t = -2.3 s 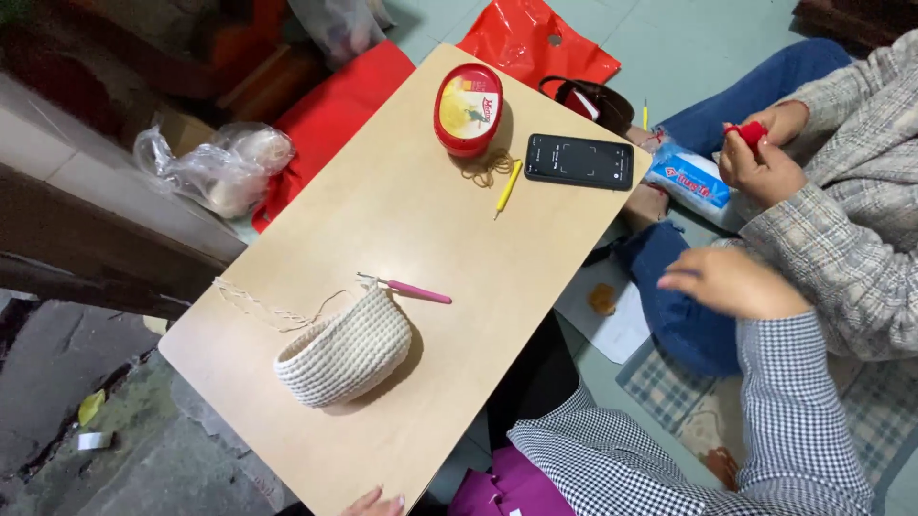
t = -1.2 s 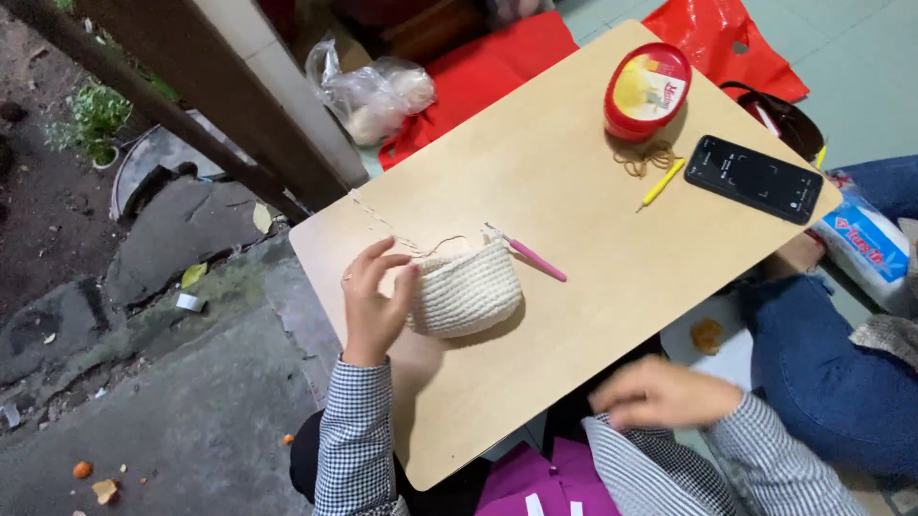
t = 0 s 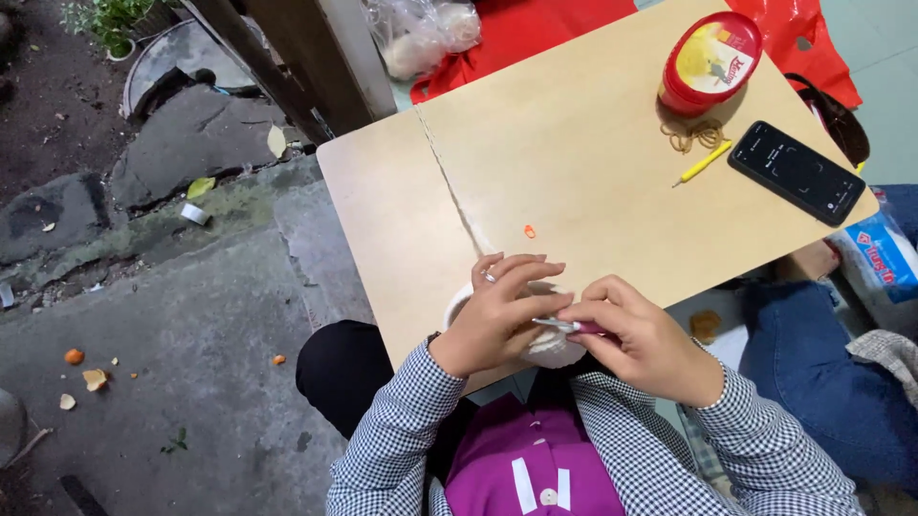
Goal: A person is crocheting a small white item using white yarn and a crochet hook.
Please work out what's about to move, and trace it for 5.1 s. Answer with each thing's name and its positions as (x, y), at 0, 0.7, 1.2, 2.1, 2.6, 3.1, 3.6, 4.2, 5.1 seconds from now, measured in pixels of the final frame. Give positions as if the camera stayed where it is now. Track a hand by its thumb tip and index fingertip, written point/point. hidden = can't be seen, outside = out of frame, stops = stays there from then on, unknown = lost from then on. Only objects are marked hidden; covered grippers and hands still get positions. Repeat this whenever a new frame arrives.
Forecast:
white crocheted pouch with trailing yarn: (534, 324) (605, 382) (611, 363) (481, 285) (485, 288) (505, 308) (497, 309) (476, 299) (475, 304)
pink-handled crochet hook: (574, 327) (605, 379) (589, 370) (561, 318) (554, 317) (568, 318) (557, 324) (560, 322) (545, 323)
left hand: (553, 320)/(568, 301) (518, 365)/(548, 372) (531, 367)/(539, 311) (530, 333)/(516, 263) (536, 327)/(520, 240) (551, 332)/(545, 227) (541, 335)/(554, 261) (542, 324)/(535, 316) (533, 317)/(546, 279)
right hand: (578, 334)/(562, 319) (616, 401)/(605, 377) (599, 381)/(591, 362) (547, 331)/(545, 294) (562, 323)/(554, 309) (570, 318)/(554, 301) (590, 331)/(555, 323) (581, 335)/(550, 316) (562, 334)/(536, 315)

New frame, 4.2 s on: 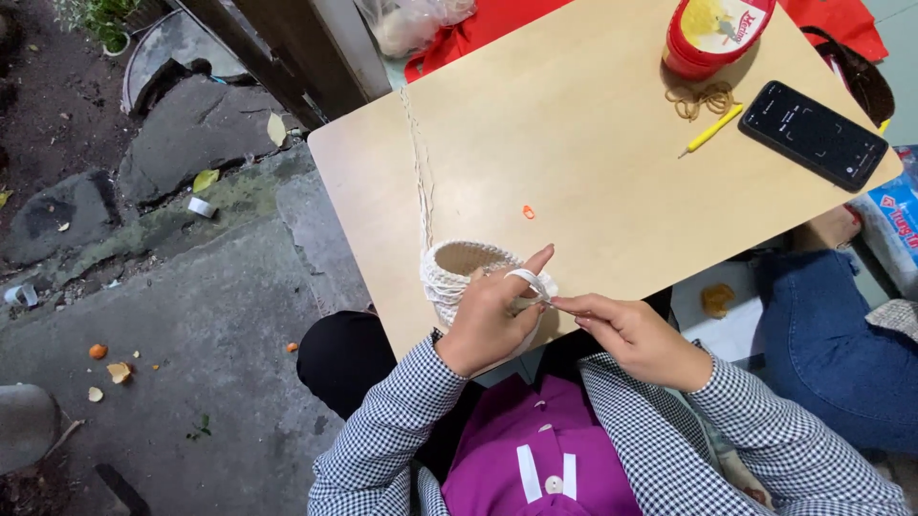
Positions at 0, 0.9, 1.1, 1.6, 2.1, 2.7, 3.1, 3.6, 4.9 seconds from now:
white crocheted pouch with trailing yarn: (473, 284) (473, 289) (474, 284) (498, 297) (494, 303) (485, 296) (485, 299) (508, 314) (495, 309)
pink-handled crochet hook: (561, 304) (547, 304) (553, 305) (562, 307) (562, 315) (571, 319) (572, 319) (579, 318) (591, 333)
left hand: (542, 307)/(534, 299) (532, 300)/(544, 261) (537, 300)/(549, 260) (541, 312)/(522, 237) (540, 325)/(538, 248) (541, 321)/(550, 304) (558, 333)/(560, 304) (536, 340)/(548, 318) (559, 340)/(552, 328)
right hand: (583, 316)/(550, 299) (564, 316)/(537, 297) (552, 319)/(538, 293) (562, 314)/(557, 292) (571, 326)/(552, 299) (592, 333)/(553, 306) (576, 319)/(551, 285) (584, 323)/(570, 308) (599, 334)/(578, 331)

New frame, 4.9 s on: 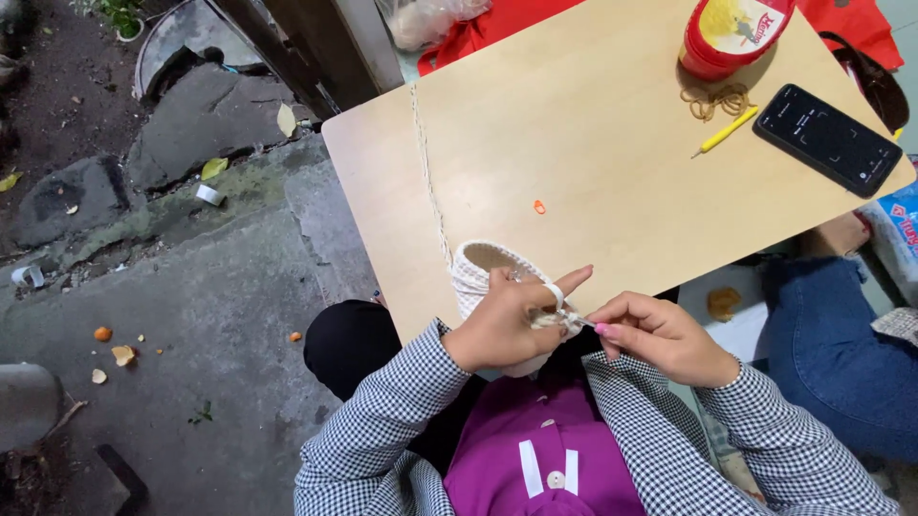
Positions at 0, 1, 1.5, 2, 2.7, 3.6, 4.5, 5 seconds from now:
white crocheted pouch with trailing yarn: (505, 301) (505, 298) (515, 299) (517, 301) (522, 306) (520, 290) (510, 289) (523, 293)
pink-handled crochet hook: (600, 328) (597, 334) (598, 316) (589, 320) (582, 319) (570, 306) (591, 323) (575, 308)
left hand: (567, 334)/(561, 322) (558, 342)/(548, 329) (555, 325)/(557, 305) (542, 323)/(551, 310) (547, 321)/(560, 300) (551, 313)/(549, 296) (543, 319)/(554, 313) (571, 319)/(565, 302)
right hand: (607, 329)/(586, 326) (603, 333)/(578, 319) (608, 327)/(575, 304) (612, 333)/(567, 309) (619, 332)/(576, 314) (577, 320)/(568, 301) (595, 326)/(571, 303) (579, 320)/(560, 296)

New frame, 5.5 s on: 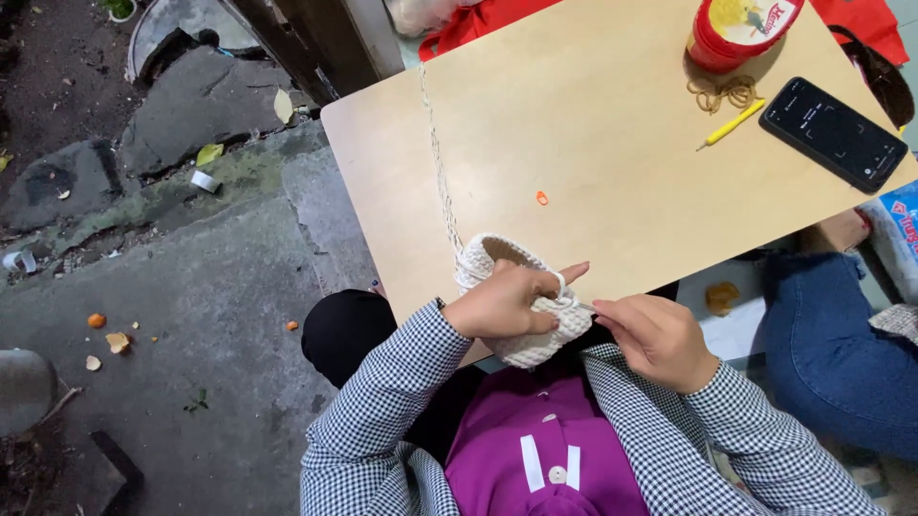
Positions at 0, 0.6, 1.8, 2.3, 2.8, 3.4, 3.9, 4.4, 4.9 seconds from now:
white crocheted pouch with trailing yarn: (521, 300) (504, 298) (495, 298) (496, 300) (496, 298) (502, 297) (503, 296) (499, 289) (508, 285)
pink-handled crochet hook: (597, 314) (603, 322) (591, 325) (589, 320) (602, 321) (596, 327) (587, 314) (571, 310) (574, 304)
left hand: (555, 326)/(556, 306) (536, 324)/(554, 312) (520, 327)/(534, 326) (523, 333)/(521, 325) (526, 330)/(541, 327) (534, 334)/(552, 327) (540, 322)/(543, 302) (542, 319)/(541, 307) (562, 308)/(556, 290)
right hand: (602, 317)/(591, 304) (611, 329)/(600, 324) (595, 328)/(584, 321) (591, 331)/(586, 325) (604, 332)/(594, 324) (603, 327)/(585, 313) (593, 319)/(564, 300) (609, 329)/(567, 307) (579, 306)/(575, 288)

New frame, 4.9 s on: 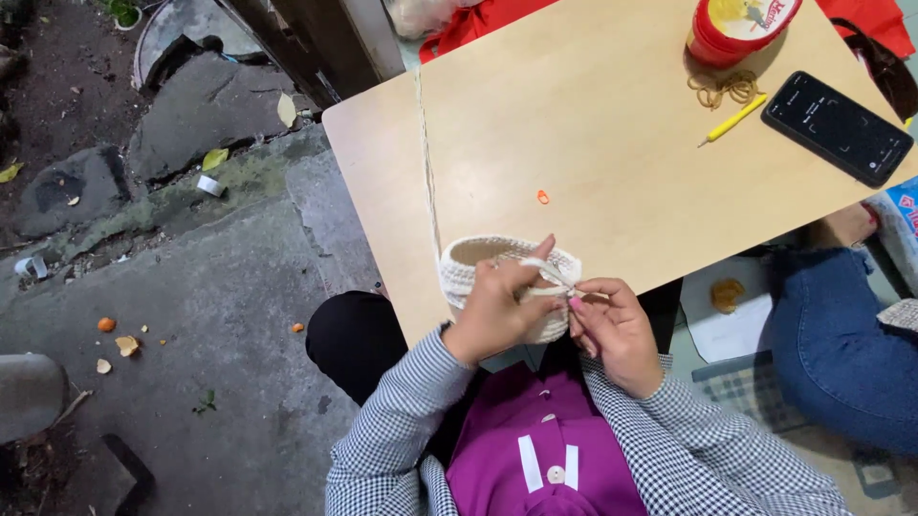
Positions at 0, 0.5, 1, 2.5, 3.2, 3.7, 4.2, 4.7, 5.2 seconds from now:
white crocheted pouch with trailing yarn: (509, 284) (509, 294) (496, 286) (493, 301) (504, 297) (503, 302) (503, 298) (507, 302) (500, 293)
pink-handled crochet hook: (575, 302) (569, 302) (582, 315) (599, 333) (592, 320) (592, 310) (601, 324) (582, 320) (566, 311)
left hand: (563, 307)/(557, 288) (539, 309)/(534, 298) (560, 315)/(552, 299) (531, 329)/(546, 323) (566, 319)/(569, 299) (553, 326)/(543, 312) (558, 321)/(555, 315) (537, 328)/(540, 309) (536, 323)/(542, 312)
right hand: (580, 304)/(577, 286) (598, 318)/(566, 298) (590, 324)/(567, 299) (606, 335)/(589, 325) (590, 324)/(576, 310) (608, 320)/(594, 308) (605, 328)/(587, 303) (592, 326)/(561, 306) (606, 332)/(563, 308)

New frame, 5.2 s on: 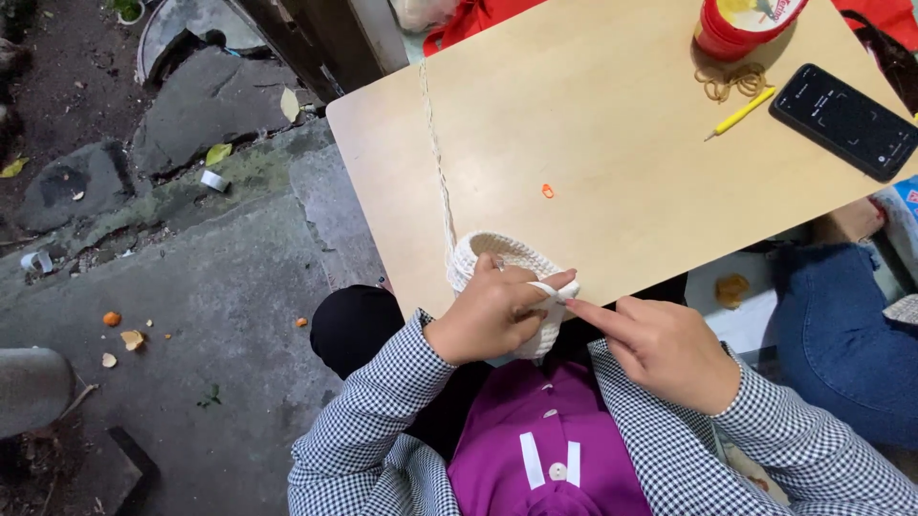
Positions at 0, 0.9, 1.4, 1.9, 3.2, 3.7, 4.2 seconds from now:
white crocheted pouch with trailing yarn: (506, 287) (517, 289) (523, 274) (530, 306) (521, 306) (522, 299) (525, 279)
pink-handled crochet hook: (572, 305) (586, 299) (589, 305) (601, 305) (600, 317) (577, 306) (582, 297)
left hand: (542, 317)/(548, 306) (541, 301)/(543, 294) (570, 309)/(581, 271) (558, 323)/(557, 309) (550, 320)/(559, 305) (550, 318)/(554, 302) (551, 303)/(547, 292)
right hand: (612, 326)/(570, 302) (611, 315)/(589, 300) (597, 308)/(578, 281) (601, 313)/(594, 297) (606, 315)/(577, 299) (622, 322)/(577, 301) (583, 304)/(589, 285)

